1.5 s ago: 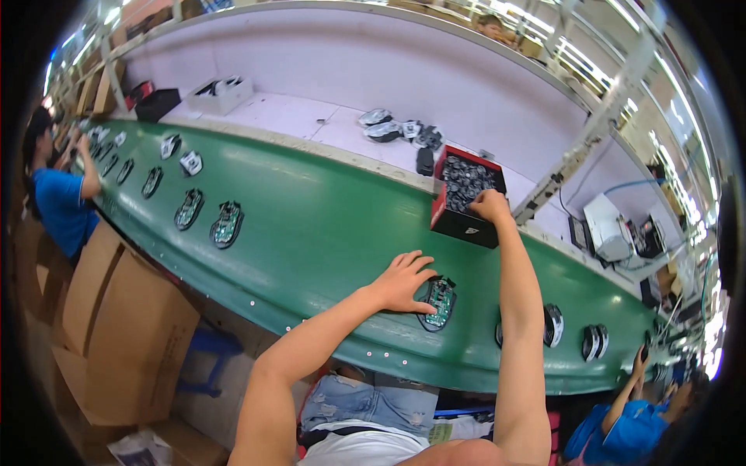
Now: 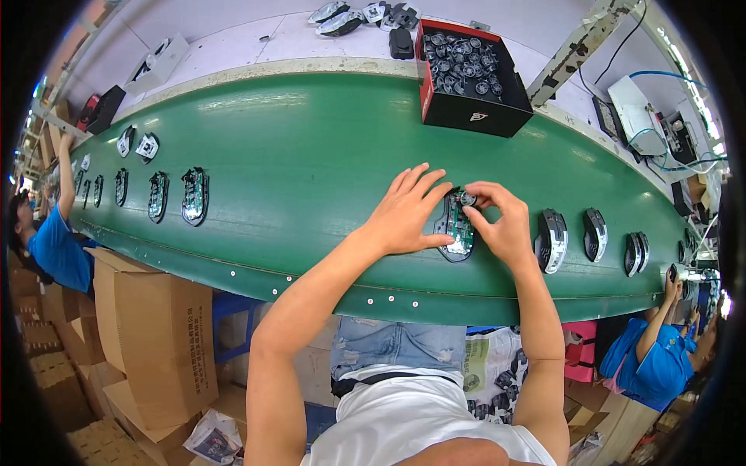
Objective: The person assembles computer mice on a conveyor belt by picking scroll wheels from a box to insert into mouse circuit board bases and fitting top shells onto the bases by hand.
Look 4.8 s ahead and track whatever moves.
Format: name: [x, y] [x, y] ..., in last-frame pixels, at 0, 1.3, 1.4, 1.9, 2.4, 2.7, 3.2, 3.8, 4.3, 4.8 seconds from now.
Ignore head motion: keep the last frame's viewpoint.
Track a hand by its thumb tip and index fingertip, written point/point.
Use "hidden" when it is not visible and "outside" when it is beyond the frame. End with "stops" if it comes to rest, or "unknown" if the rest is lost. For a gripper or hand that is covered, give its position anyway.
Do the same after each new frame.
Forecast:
mouse base with green circuit board: hidden [476, 235] [474, 235] [486, 235] [467, 231] [454, 240] [453, 239] [466, 244] stops
small black scroll wheel: [467, 199] [491, 208] [491, 210] [510, 209] [484, 206] [463, 209] [461, 208] [473, 220] stops
black and silver mouse top shell: [147, 146] [147, 146] [147, 146] [147, 146] [147, 146] [147, 146] [147, 146] [147, 146] [147, 146] [129, 163]
right hand: [471, 208]/[472, 190] [467, 213]/[466, 194] [454, 212]/[455, 192] [462, 206]/[468, 193] [446, 210]/[447, 190] [459, 221]/[459, 204] [456, 221]/[456, 202] [475, 191]/[471, 186] [470, 189]/[465, 189] [447, 181]/[445, 181]

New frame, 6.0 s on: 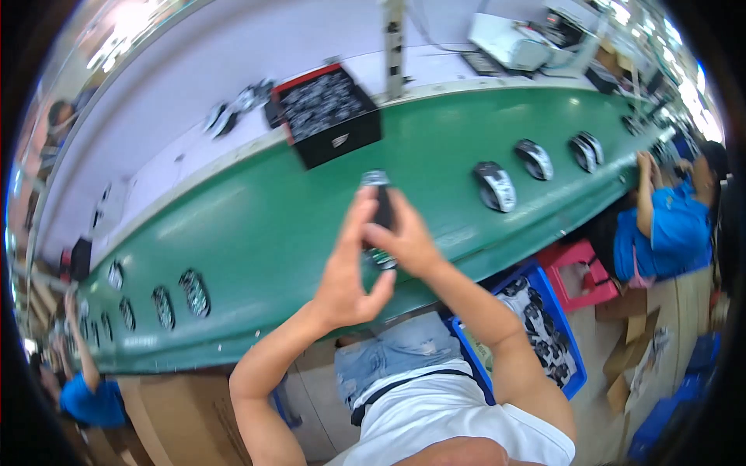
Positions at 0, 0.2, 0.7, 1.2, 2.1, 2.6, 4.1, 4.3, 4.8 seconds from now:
mouse base with green circuit board: [380, 253] [380, 253] [380, 253] [387, 242] [391, 250] [402, 234] hidden hidden hidden
black and silver mouse top shell: [378, 207] [422, 192] [388, 225] [404, 233] [417, 232] [421, 221] [458, 205] stops
mouse base with green circuit board: [195, 294] [195, 294] [195, 294] [195, 294] [195, 294] [195, 294] [195, 294] [184, 306] [320, 243]
left hand: [385, 272]/[368, 200] [370, 255]/[366, 193] [395, 279]/[392, 250] [388, 278]/[384, 255] [387, 273]/[383, 251] [379, 272]/[377, 250] [276, 243]/[257, 229] [245, 277]/[218, 261] [362, 211]/[340, 192]
right hand: [362, 229]/[366, 188] [420, 195]/[424, 155] [394, 229]/[404, 192] [409, 243]/[409, 203] [415, 214]/[418, 190] [422, 227]/[419, 196] [386, 226]/[373, 193] [341, 256]/[320, 234] [346, 114]/[352, 106]

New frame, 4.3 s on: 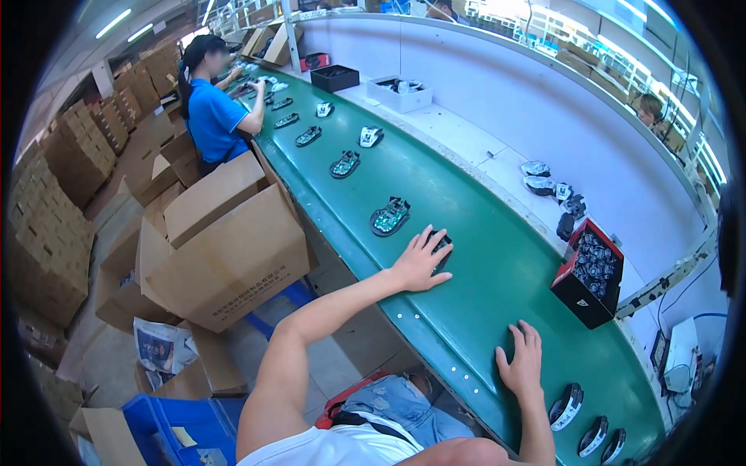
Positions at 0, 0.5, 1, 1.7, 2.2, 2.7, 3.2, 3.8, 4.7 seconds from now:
mouse base with green circuit board: [438, 248] [522, 339] [527, 342] [533, 345] [531, 346] [531, 351] [530, 354] [528, 357] [532, 369]
small black scroll wheel: hidden hidden hidden [558, 331] [558, 326] [554, 331] [553, 335] [554, 339] [552, 350]
left hand: [448, 277]/[449, 245] [535, 349]/[542, 324] [536, 345]/[546, 326] [515, 367]/[540, 325] [512, 367]/[538, 325] [517, 369]/[541, 329] [515, 370]/[541, 326] [515, 370]/[542, 332] [515, 353]/[535, 330]
right hand: [502, 353]/[514, 329] [588, 285]/[594, 285] [609, 278]/[612, 269] [543, 345]/[548, 334] [540, 344]/[549, 332] [537, 349]/[545, 339] [541, 343]/[546, 333] [535, 352]/[543, 343] [548, 344]/[551, 336]

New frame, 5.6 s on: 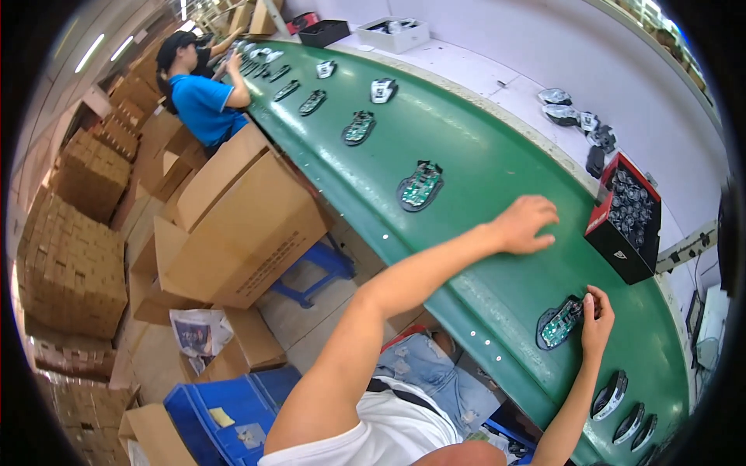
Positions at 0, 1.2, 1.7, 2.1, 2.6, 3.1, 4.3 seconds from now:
black and silver mouse top shell: [384, 90] [389, 97] [415, 103] [563, 216] [611, 321] [603, 371] [593, 336]
left hand: [550, 241]/[555, 222] [406, 107]/[393, 87] [417, 104]/[421, 103] [547, 224]/[552, 220] [545, 347]/[566, 344] [525, 375]/[553, 365] [522, 362]/[545, 358]
right hand: [587, 296]/[588, 289] [591, 303]/[590, 300] [590, 296]/[590, 293] [593, 288]/[596, 277] [633, 317]/[616, 280] [629, 371]/[618, 332] [581, 321]/[597, 317]

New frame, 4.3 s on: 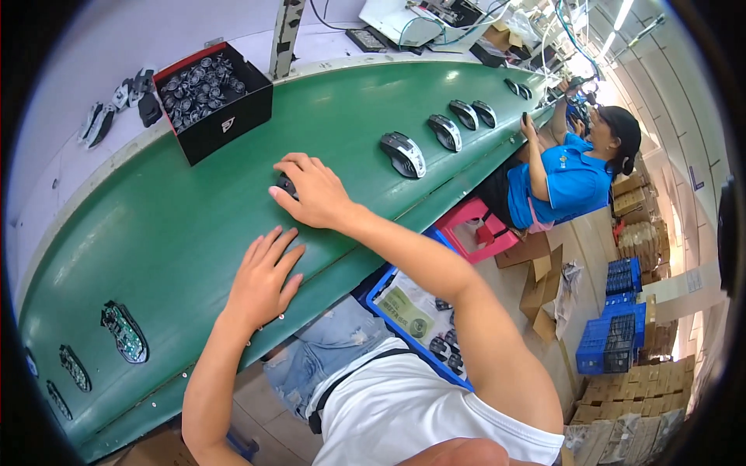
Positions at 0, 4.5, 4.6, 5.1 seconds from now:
black and silver mouse top shell: [291, 185] [357, 170] stops
left hand: [297, 278]/[298, 249] outside outside outside

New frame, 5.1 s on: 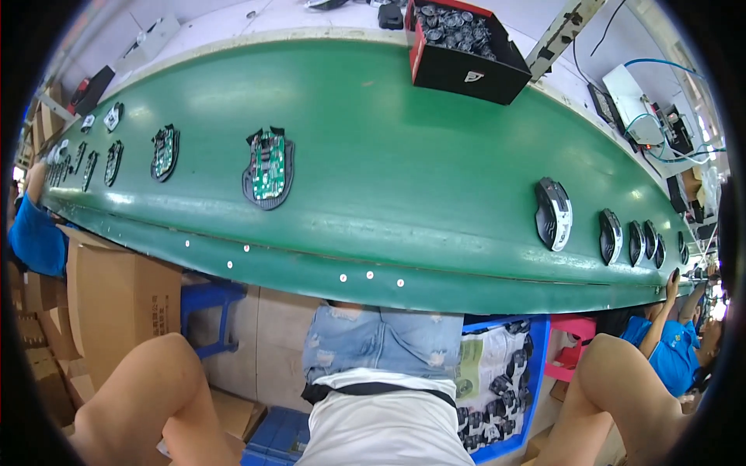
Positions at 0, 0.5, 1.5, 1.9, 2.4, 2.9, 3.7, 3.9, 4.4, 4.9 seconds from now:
mouse base with green circuit board: [268, 169] [268, 169] [424, 155] [420, 165] [425, 174] [427, 171] [438, 166] [441, 163] [438, 145] [438, 145]
small black scroll wheel: hidden hidden [477, 28] [441, 79] [440, 109] [433, 111] [443, 124] [446, 124] [437, 113] [437, 113]
left hand: [104, 385]/[86, 370] [275, 91]/[274, 28] [416, 173]/[408, 111] [414, 209]/[414, 121] [417, 221]/[425, 131] [423, 220]/[422, 133] [429, 222]/[429, 135] [428, 219]/[427, 133] [396, 142]/[389, 109] [161, 124]/[151, 112]
right hand: [696, 211]/[680, 126] [639, 87]/[616, 46] [460, 44]/[458, 31] [450, 118]/[450, 97] [443, 155]/[442, 128] [443, 159]/[443, 138] [446, 163]/[443, 140] [444, 162]/[445, 142] [452, 142]/[450, 134] [462, 143]/[460, 138]

